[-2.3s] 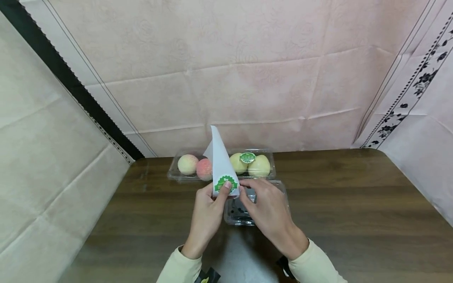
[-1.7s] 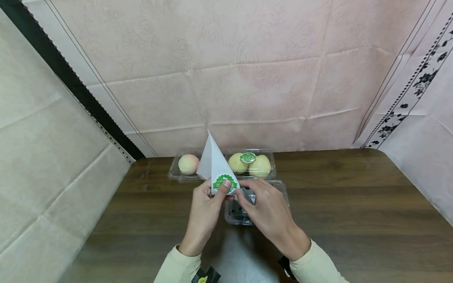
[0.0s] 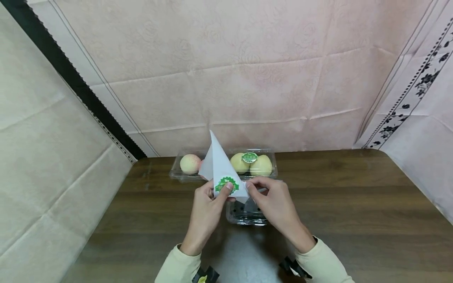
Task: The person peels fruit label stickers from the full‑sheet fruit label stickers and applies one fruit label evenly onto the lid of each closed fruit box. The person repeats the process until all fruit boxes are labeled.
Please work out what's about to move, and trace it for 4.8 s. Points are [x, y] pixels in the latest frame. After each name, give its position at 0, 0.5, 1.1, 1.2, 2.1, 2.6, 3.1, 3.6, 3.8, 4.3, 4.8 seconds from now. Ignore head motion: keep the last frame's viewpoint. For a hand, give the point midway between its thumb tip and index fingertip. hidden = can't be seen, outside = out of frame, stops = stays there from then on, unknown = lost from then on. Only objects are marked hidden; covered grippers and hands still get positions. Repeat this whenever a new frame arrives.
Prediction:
white label sticker sheet: [220, 167] [218, 167] [221, 167] [221, 167] [220, 166] [218, 166] [208, 181] [179, 193] [180, 201] [179, 219] [180, 213]
round green fruit label sticker: [244, 187] [246, 186] [247, 185] [247, 185] [250, 184] [252, 182] [258, 178] stops
left hand: [230, 184] [226, 185] [224, 185] [223, 185] [220, 184] [218, 184] [196, 185] [171, 197] [165, 205] [154, 223] [153, 223]
right hand: [245, 185] [248, 183] [250, 182] [250, 182] [255, 180] [258, 178] [265, 175] stops

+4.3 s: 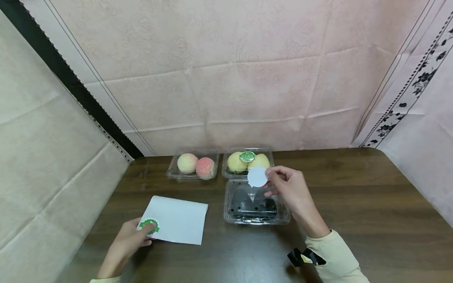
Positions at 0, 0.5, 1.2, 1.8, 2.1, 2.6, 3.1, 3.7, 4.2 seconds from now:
white label sticker sheet: [176, 219] [176, 213] [179, 210] stops
left hand: [151, 223] [149, 223] [187, 197] [242, 179] [251, 181] [251, 178] [247, 174] [239, 174] [239, 173]
right hand: [263, 174] [264, 173] [266, 170] [265, 171] [262, 175] [254, 178] [251, 175] [258, 172] [260, 174]

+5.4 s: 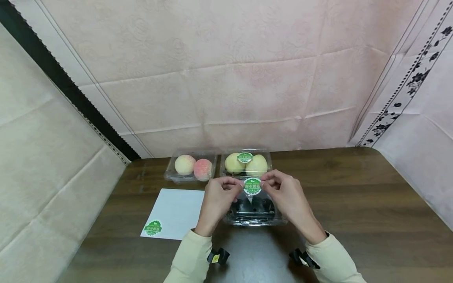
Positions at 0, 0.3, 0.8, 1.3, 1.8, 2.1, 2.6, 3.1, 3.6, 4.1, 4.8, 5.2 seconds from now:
round green fruit label sticker: [253, 186] [253, 193] [253, 194] stops
left hand: [241, 185] [242, 191] [243, 192] [243, 193] [243, 192] [243, 191] [232, 181] [231, 186] [235, 187] [227, 185] [249, 213] [259, 218]
right hand: [260, 183] [260, 189] [260, 191] [260, 191] [260, 192] [260, 191] [268, 181] [271, 183] [269, 185] [279, 182] [265, 205] [255, 206]

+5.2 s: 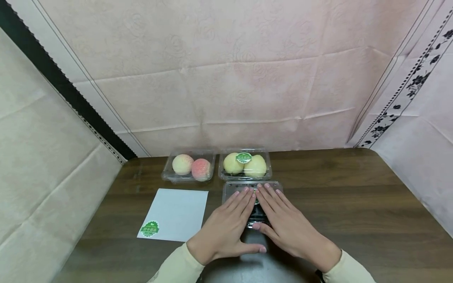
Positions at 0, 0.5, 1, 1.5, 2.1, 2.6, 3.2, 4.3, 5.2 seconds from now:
round green fruit label sticker: [256, 197] [254, 197] [253, 197] [254, 197] [254, 197] [261, 198] [277, 198] [297, 197] [308, 187]
clear box of dark fruit: [254, 205] [254, 205] [254, 205] [254, 205] [255, 205] [263, 205] [278, 206] [298, 204] [307, 194]
left hand: [258, 221] [257, 207] [237, 199] [232, 199] [233, 203] [240, 203] [253, 203] [273, 204] [284, 212]
right hand: [254, 208] [252, 197] [272, 192] [279, 194] [275, 201] [282, 202] [299, 202] [321, 202] [333, 195]

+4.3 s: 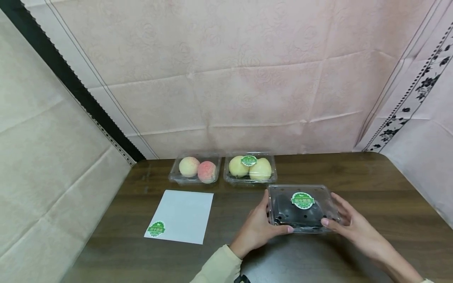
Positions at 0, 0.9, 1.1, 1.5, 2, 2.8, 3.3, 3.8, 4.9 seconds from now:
round green fruit label sticker: [302, 200] [314, 190] [314, 187] [311, 181] [310, 173] [307, 165] [306, 161] stops
clear box of dark fruit: [303, 208] [312, 198] [312, 195] [311, 189] [310, 180] [307, 172] [305, 169] stops
left hand: [277, 206] [288, 215] [289, 210] [287, 202] [288, 194] [287, 186] [286, 182] [286, 180] [275, 188]
right hand: [327, 205] [340, 199] [342, 199] [343, 198] [335, 190] [331, 179] [330, 174] [332, 172] [332, 171]

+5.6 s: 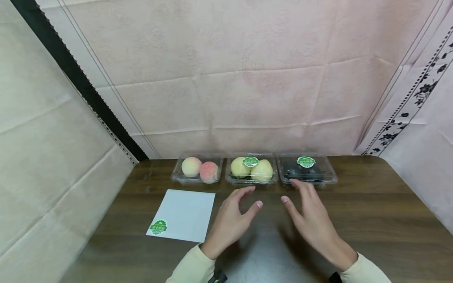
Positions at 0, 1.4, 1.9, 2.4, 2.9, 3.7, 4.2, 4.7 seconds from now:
clear box of peaches: [198, 169] [198, 169] [198, 169] [198, 169] [199, 168] [196, 174] [192, 181] [191, 193]
left hand: [257, 195] [192, 179] [177, 172] [169, 173] [172, 175] [168, 177] [164, 188] [161, 199]
right hand: [284, 189] [225, 197] [216, 190] [215, 182] [211, 179] [208, 185] [207, 197] [206, 209]

